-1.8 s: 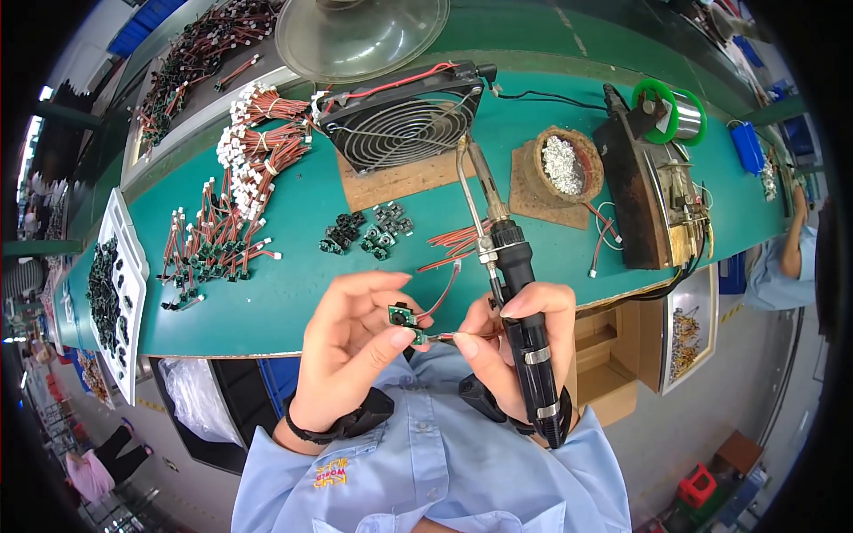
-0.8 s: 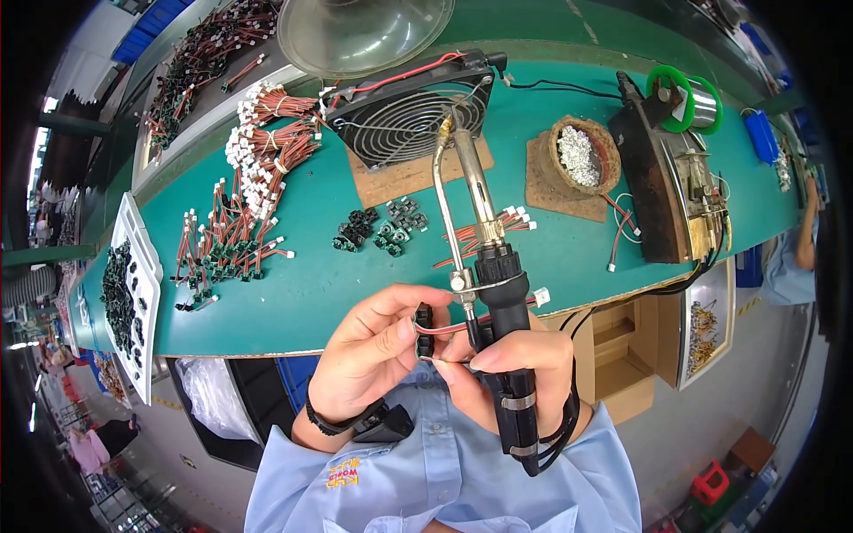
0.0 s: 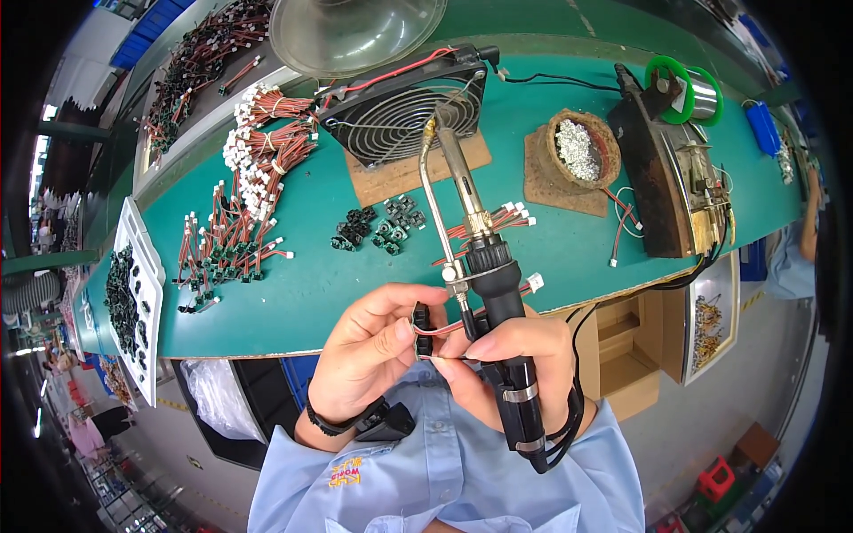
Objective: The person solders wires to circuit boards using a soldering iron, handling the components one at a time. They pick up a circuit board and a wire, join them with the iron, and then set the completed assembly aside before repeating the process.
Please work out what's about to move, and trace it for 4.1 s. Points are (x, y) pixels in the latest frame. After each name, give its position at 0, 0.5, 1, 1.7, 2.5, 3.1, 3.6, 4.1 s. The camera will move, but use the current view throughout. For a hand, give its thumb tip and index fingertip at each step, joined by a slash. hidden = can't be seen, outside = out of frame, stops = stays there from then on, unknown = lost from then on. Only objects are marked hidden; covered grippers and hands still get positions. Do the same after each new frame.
black soldering iron with solder feed tube: (493, 269) (491, 265) (485, 265) (482, 267) (478, 268) (486, 262) (556, 270) (503, 373)
small green circuit board with a wire lead: (421, 330) (423, 332) (423, 333) (420, 334) (426, 337) (424, 342) (402, 306) (381, 281)
red and black wire with white plug: (461, 358) (468, 356) (469, 357) (470, 355) (470, 353) (474, 350) (466, 302) (426, 260)
left hand: (398, 327)/(438, 289) (400, 327)/(437, 290) (402, 330)/(437, 293) (402, 330)/(429, 300) (408, 336)/(437, 311) (412, 342)/(422, 324) (398, 308)/(399, 302) (377, 286)/(370, 283)

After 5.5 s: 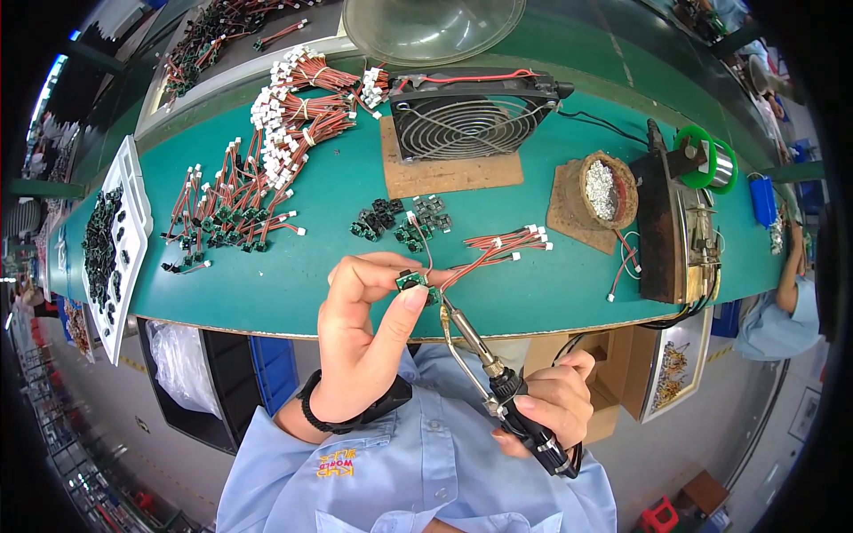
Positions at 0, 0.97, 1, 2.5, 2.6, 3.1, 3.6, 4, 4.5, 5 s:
black soldering iron with solder feed tube: (509, 390) (516, 393) (515, 393) (614, 309) (602, 285) (594, 302) (585, 293) (557, 281) (511, 296) (531, 288)
small green circuit board with a wire lead: (417, 285) (412, 283) (413, 283) (416, 292) (413, 294) (308, 269) hidden hidden hidden hidden
red and black wire with white plug: (468, 268) (470, 267) (472, 267) (492, 292) (492, 299) (372, 253) hidden hidden hidden hidden
red and black wire with white plug: (492, 263) (492, 263) (492, 263) (492, 263) (492, 263) (492, 263) (492, 263) (481, 263) (474, 319) (485, 335)
left hand: (413, 293)/(399, 287) (409, 290)/(398, 282) (409, 291)/(398, 283) (410, 287)/(407, 288) (406, 287)/(407, 290) (293, 275)/(294, 254) (224, 256)/(217, 238) (447, 278)/(445, 261) (454, 327)/(452, 320) (458, 339)/(463, 333)
right hand: (488, 423)/(512, 401) (493, 428)/(513, 407) (492, 427)/(513, 407) (580, 339)/(619, 313) (583, 315)/(617, 293) (565, 328)/(597, 301) (554, 320)/(578, 296) (519, 308)/(533, 304) (480, 326)/(489, 327) (478, 338)/(510, 325)

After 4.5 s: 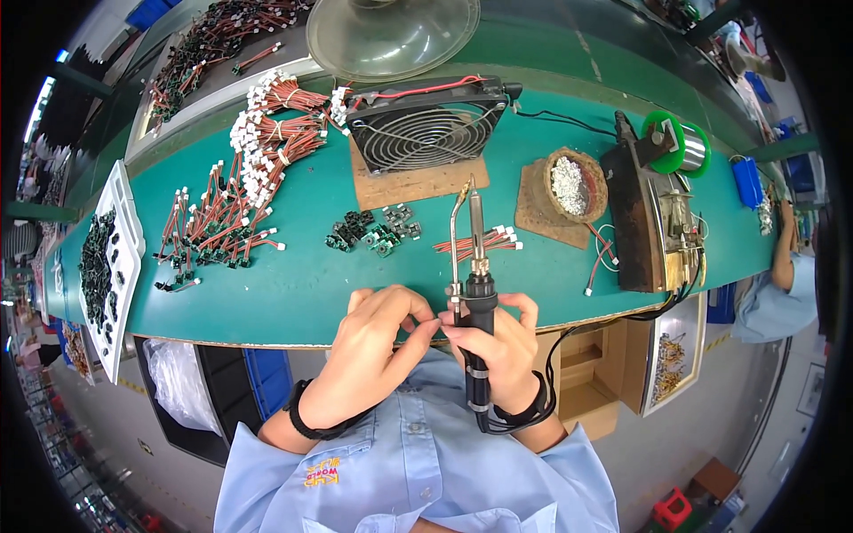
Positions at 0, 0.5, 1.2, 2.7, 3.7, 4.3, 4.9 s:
black soldering iron with solder feed tube: (480, 296) (496, 287) (541, 268) (485, 282) (481, 279) (482, 273) (541, 317)
red and black wire with white plug: (441, 320) (451, 333) (501, 318) (461, 360) (481, 358) (473, 358) (405, 293)
small green circuit board: hidden hidden (372, 241) (411, 363) (412, 366) (420, 370) (399, 320)
left hand: (426, 329)/(423, 322) (430, 341)/(432, 334) (369, 255)/(361, 239) (399, 356)/(405, 331) (395, 362)/(405, 338) (408, 363)/(405, 341) (392, 323)/(377, 306)
right hand: (453, 327)/(458, 327) (450, 339)/(476, 323) (484, 320)/(528, 301) (416, 370)/(470, 342) (420, 373)/(468, 341) (433, 371)/(475, 331) (485, 396)/(554, 342)

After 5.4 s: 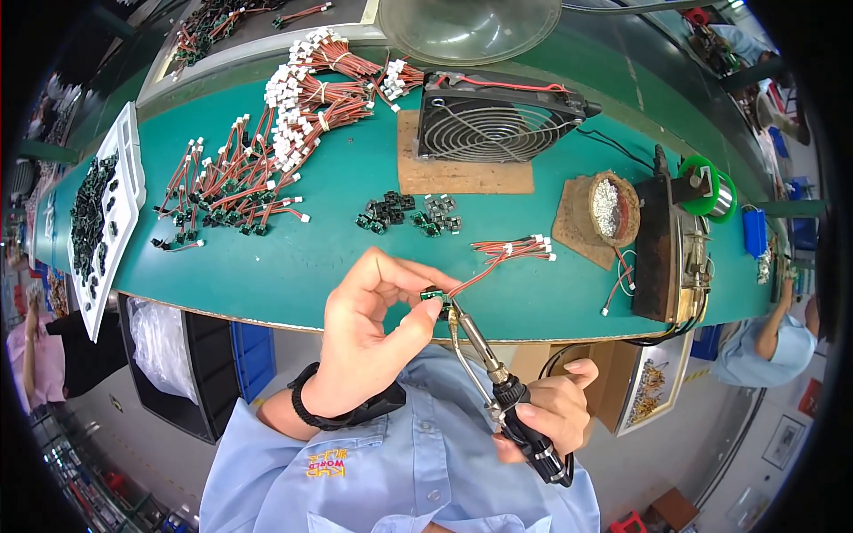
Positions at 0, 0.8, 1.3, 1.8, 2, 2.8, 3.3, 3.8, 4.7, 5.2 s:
black soldering iron with solder feed tube: (512, 398) (512, 396) (509, 397) (507, 403) (514, 405) (542, 268) (521, 281) (578, 282) (544, 294) (553, 298)
red and black wire with white plug: (478, 276) (483, 278) (483, 278) (483, 278) (483, 279) (436, 270) (411, 258) (428, 280) (480, 318) (492, 333)
small green circuit board: (439, 302) (441, 305) (440, 305) (439, 306) (439, 307) (392, 302) (373, 295) (393, 304) (458, 331) (459, 331)
red and black wire with white plug: hidden hidden hidden hidden hidden (494, 279) (485, 286) (535, 301) (504, 346) (507, 353)
right hand: (485, 432)/(511, 410) (488, 432)/(514, 407) (484, 430)/(510, 409) (482, 432)/(505, 415) (489, 435)/(518, 415) (520, 301)/(526, 279) (500, 316)/(501, 300) (510, 304)/(543, 299) (484, 346)/(527, 337) (488, 355)/(538, 340)

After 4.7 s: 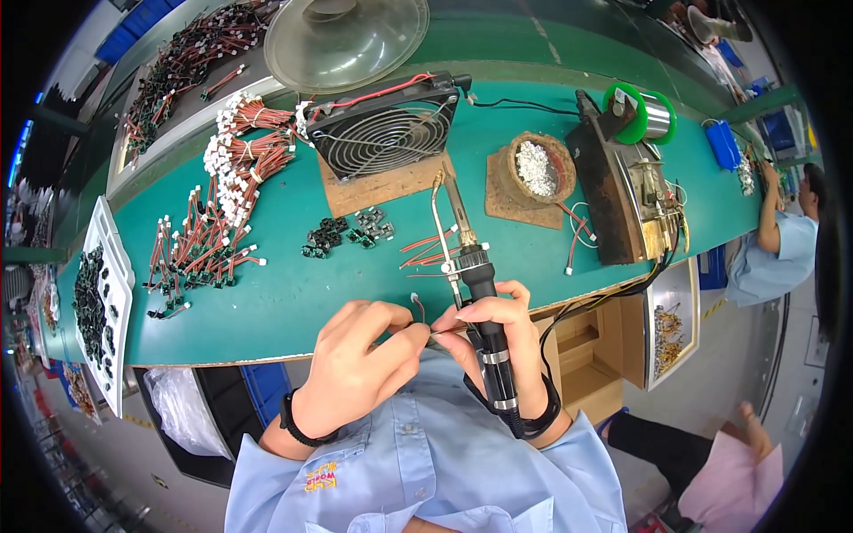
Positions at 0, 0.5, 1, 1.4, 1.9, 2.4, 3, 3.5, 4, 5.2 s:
black soldering iron with solder feed tube: (476, 270) (483, 272) (475, 263) (449, 274) (445, 277) (440, 276) (436, 271) (443, 265) (522, 266) (513, 271)
red and black wire with white plug: (421, 309) (437, 321) (430, 310) (411, 324) (414, 329) (417, 334) (417, 336) (413, 332) hidden hidden
small green circuit board: (404, 326) (399, 325) (394, 324) (381, 336) (384, 339) (386, 342) (392, 344) (388, 344) hidden hidden
red and black wire with white plug: (452, 330) (454, 336) (445, 344) (429, 357) (427, 363) (433, 360) (436, 355) (437, 351) hidden hidden
left hand: (411, 343)/(414, 334) (412, 350)/(417, 340) (389, 329)/(388, 299) (364, 333)/(389, 307) unknown
right hand: (436, 334)/(463, 316) (438, 342)/(475, 316) (428, 353)/(474, 309) (406, 362)/(445, 329) (406, 370)/(443, 335) (406, 370)/(442, 329) (411, 368)/(441, 320) (418, 358)/(440, 308) (491, 290)/(515, 272) (481, 290)/(522, 269)

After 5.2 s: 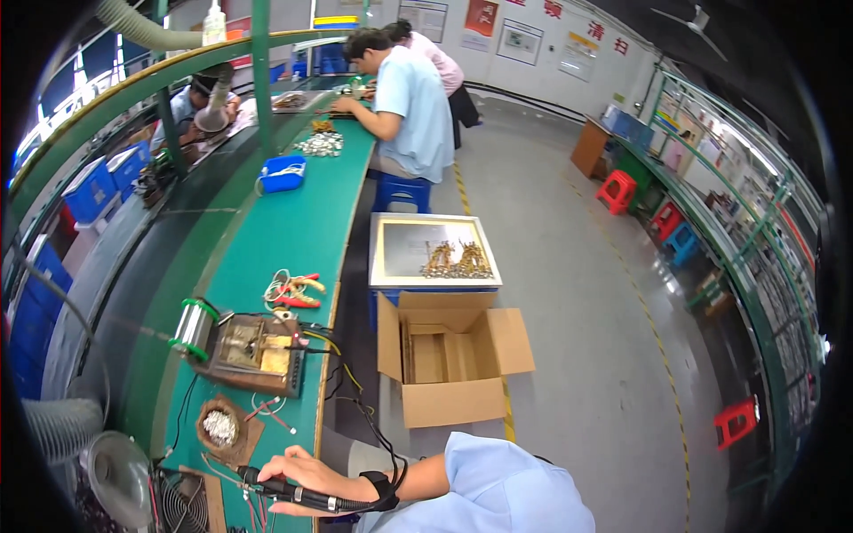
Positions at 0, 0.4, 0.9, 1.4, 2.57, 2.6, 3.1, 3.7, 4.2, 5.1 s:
black soldering iron with solder feed tube: (267, 485) (269, 481) (266, 480) (309, 495) (325, 508) (329, 517) outside outside outside outside
right hand: (276, 506)/(264, 481) (273, 497)/(264, 472) (273, 499)/(262, 477) (323, 516)/(303, 489) (353, 524)/(322, 503) (356, 529)/(324, 511) outside outside outside outside

